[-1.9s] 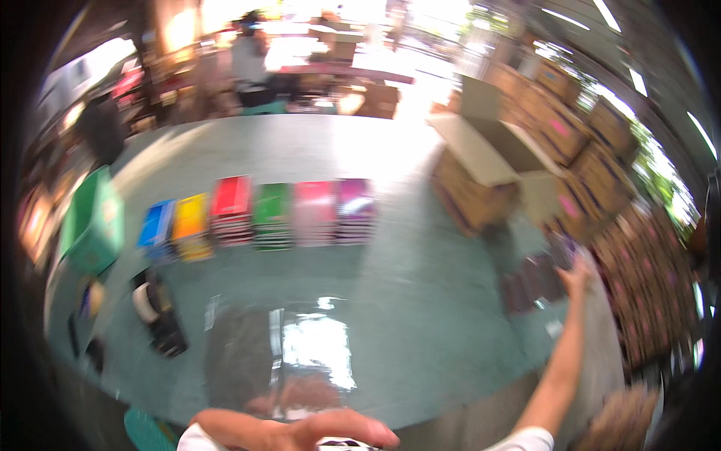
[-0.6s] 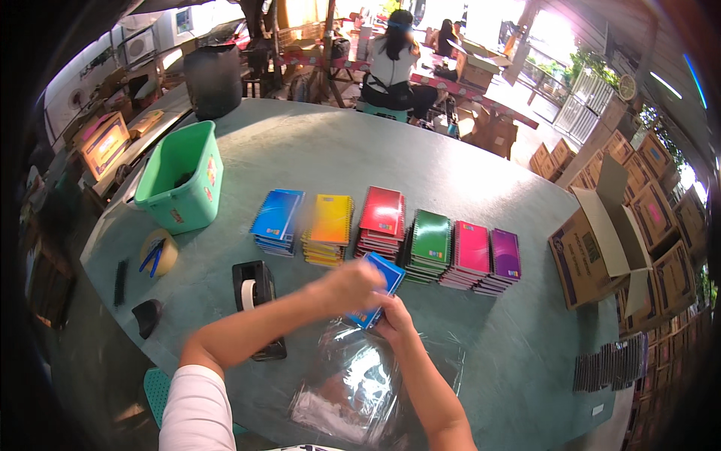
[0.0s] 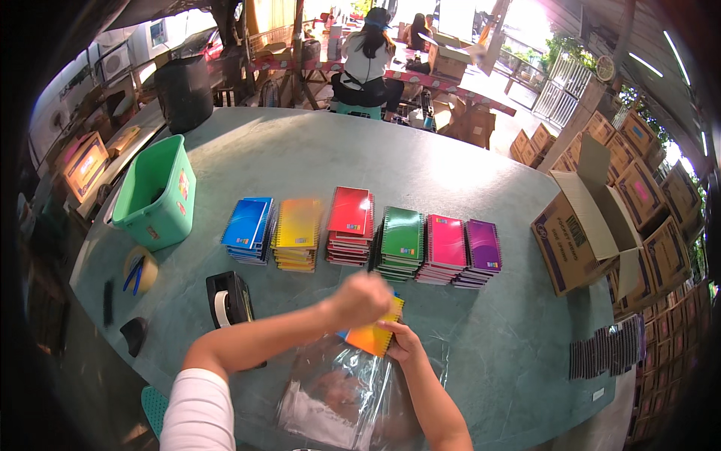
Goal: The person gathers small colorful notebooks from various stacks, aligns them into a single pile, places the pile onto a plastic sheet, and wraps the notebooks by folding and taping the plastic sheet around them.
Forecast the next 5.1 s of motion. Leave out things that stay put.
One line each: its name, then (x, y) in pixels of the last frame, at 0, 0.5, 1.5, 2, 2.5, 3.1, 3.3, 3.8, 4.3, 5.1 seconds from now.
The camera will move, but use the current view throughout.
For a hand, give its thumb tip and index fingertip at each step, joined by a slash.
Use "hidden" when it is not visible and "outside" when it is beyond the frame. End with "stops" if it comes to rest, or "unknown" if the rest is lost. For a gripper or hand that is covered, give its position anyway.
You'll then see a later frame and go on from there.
stack of colorful spiral notebooks: (374, 327) (408, 316) (425, 341) (378, 344) (437, 359) (492, 364) (489, 362) (524, 365) (532, 378) (510, 379)
left hand: (381, 299)/(377, 289) (387, 329)/(391, 322) (392, 245)/(399, 231) (296, 249)/(295, 229) (417, 315)/(434, 310) (440, 330)/(459, 340) (466, 271)/(478, 262) (491, 342)/(511, 345) (495, 380)/(504, 385) (495, 253)/(500, 243)
right hand: (386, 321)/(374, 314) (409, 322)/(391, 320) (431, 338)/(415, 328) (396, 332)/(383, 329) (428, 347)/(406, 338) (473, 348)/(450, 342) (463, 356)/(451, 346) (496, 353)/(477, 347) (509, 365)/(473, 359) (487, 382)/(468, 372)

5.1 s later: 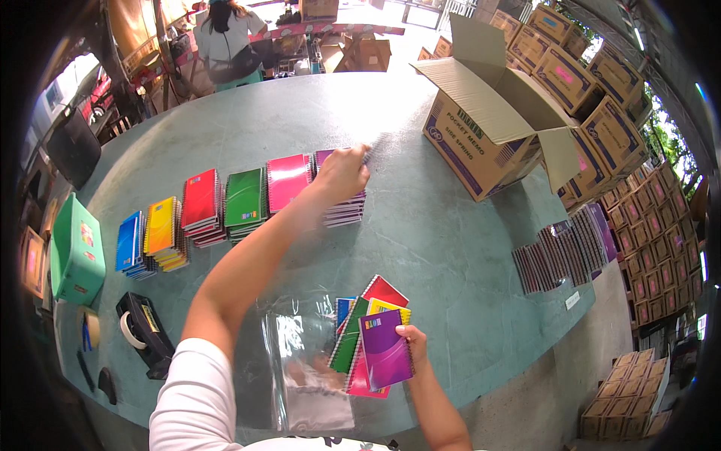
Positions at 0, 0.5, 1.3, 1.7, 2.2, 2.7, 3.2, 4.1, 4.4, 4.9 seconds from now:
stack of colorful spiral notebooks: (377, 342) (301, 391) (246, 379) (263, 382) (269, 383) (265, 394) (275, 376) (303, 388) (296, 385) (280, 364)
left hand: (357, 177)/(361, 163) (261, 404)/(289, 386) (261, 402)/(223, 354) (271, 407)/(236, 361) (271, 414)/(239, 384) (263, 419)/(227, 381) (256, 390)/(252, 372) (293, 400)/(276, 374) (291, 403)/(273, 370) (282, 400)/(283, 372)
right hand: (401, 330)/(379, 321) (299, 366)/(289, 368) (260, 416)/(254, 346) (274, 413)/(270, 354) (267, 410)/(284, 361) (276, 422)/(286, 365) (269, 412)/(283, 358) (311, 390)/(303, 369) (296, 403)/(299, 369) (336, 354)/(343, 345)

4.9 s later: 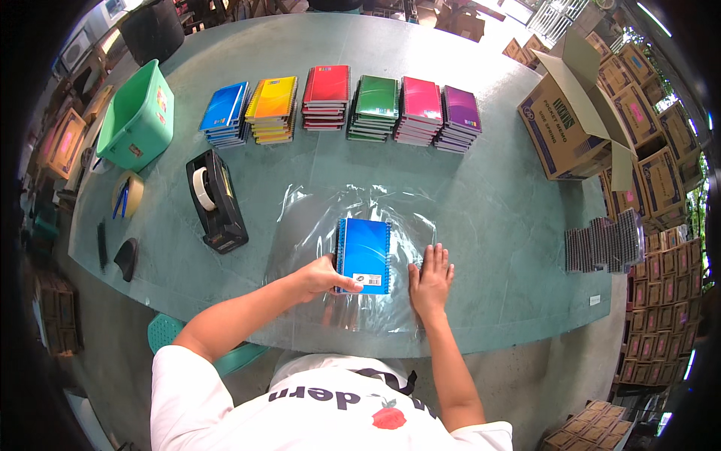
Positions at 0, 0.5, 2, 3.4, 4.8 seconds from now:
stack of colorful spiral notebooks: (364, 256) (362, 255) (354, 260) (349, 256) (345, 253)
left hand: (360, 290)/(356, 268) (355, 290)/(348, 265) (375, 197)/(385, 188) (316, 264)/(312, 266) unknown
right hand: (414, 262)/(420, 256) (406, 277)/(410, 272) (345, 304)/(351, 282) (353, 287)/(351, 238) (365, 271)/(354, 260)

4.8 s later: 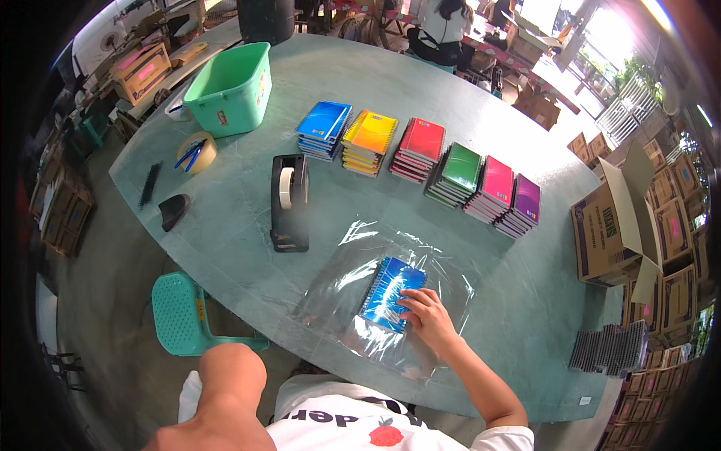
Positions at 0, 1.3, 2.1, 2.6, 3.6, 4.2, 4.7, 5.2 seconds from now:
stack of colorful spiral notebooks: (393, 293) (394, 293) (406, 298) (407, 296) (414, 287) (406, 294) (395, 299) (394, 302)
clear plastic wrapping sheet: (391, 295) (393, 295) (406, 298) (406, 298) (414, 288) (406, 296) (393, 301) (392, 305)
right hand: (404, 315)/(399, 302) (392, 308)/(419, 265) (394, 322)/(424, 283) (394, 326)/(435, 314) (412, 301)/(433, 281) (407, 327)/(402, 309) (399, 318)/(404, 311) (403, 309)/(406, 292)

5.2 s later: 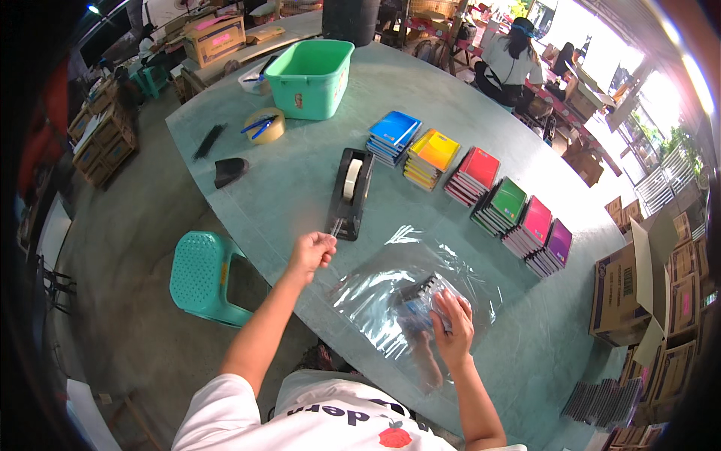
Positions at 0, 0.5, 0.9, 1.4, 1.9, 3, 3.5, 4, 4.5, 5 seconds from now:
stack of colorful spiral notebooks: (429, 302) (436, 302) (434, 304) (440, 301) (454, 300) (446, 303) (446, 306) (438, 301) (439, 302) (439, 295)
clear plastic wrapping sheet: (427, 304) (434, 305) (433, 306) (440, 301) (454, 300) (445, 304) (445, 307) (438, 301) (439, 302) (439, 296)
strip of clear tape: (337, 228) (422, 310) hidden hidden hidden hidden hidden hidden hidden hidden
left hand: (331, 236)/(328, 240) (433, 310)/(417, 316) (420, 341)/(407, 337) (427, 317)/(432, 278) (438, 316)/(448, 288) (428, 312)/(429, 308) (424, 313)/(425, 306) (444, 287)/(453, 273) (427, 318)/(438, 308) (428, 309)/(441, 277)
right hand: (432, 313)/(441, 297) (430, 316)/(443, 290) (439, 303)/(455, 265) (432, 321)/(455, 288) (461, 333)/(480, 312) (425, 336)/(427, 316) (423, 335)/(428, 313) (425, 331)/(426, 312) (426, 325)/(431, 313) (430, 309)/(455, 296)

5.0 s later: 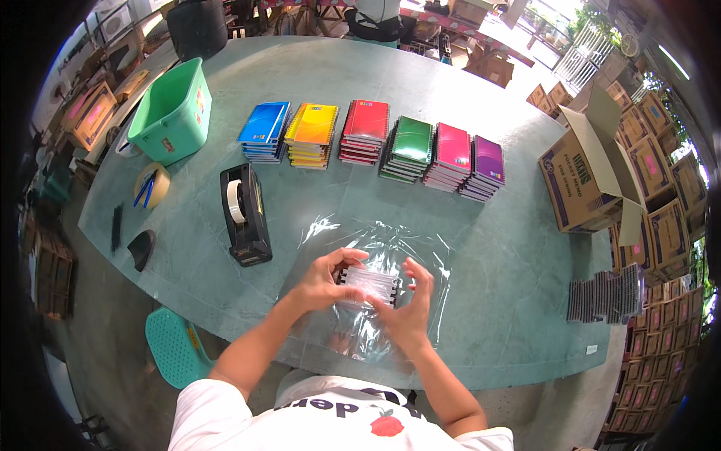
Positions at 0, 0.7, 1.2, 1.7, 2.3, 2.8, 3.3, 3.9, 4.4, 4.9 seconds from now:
stack of colorful spiral notebooks: (368, 286) (362, 296) (345, 300) (344, 307) (354, 301) (430, 314) (517, 328) (565, 310) stops
clear plastic wrapping sheet: (368, 288) (363, 299) (345, 301) (344, 308) (354, 304) (430, 314) (517, 328) (565, 310) stops
blue spiral notebook: (263, 122) (263, 122) (263, 122) (263, 122) (263, 122) (263, 122) (263, 122) (263, 122) (271, 123) (367, 217)
strip of clear tape: hidden hidden hidden (230, 261) (355, 307) hidden hidden hidden hidden hidden
left hand: (366, 302)/(368, 260) (353, 317)/(357, 309) (234, 220)/(234, 229) (240, 271)/(237, 275) (359, 307)/(349, 307) (391, 323)/(406, 286) outside (408, 326)/(423, 318) (273, 145)/(271, 143) (314, 145)/(318, 130)
right hand: (370, 298)/(389, 274) (375, 306)/(362, 287) (370, 306)/(355, 284) (371, 305)/(354, 284) (362, 313)/(357, 283) (454, 289)/(419, 294) (489, 344)/(527, 324) (550, 326)/(569, 316) (477, 247)/(476, 239) (373, 208)/(368, 206)

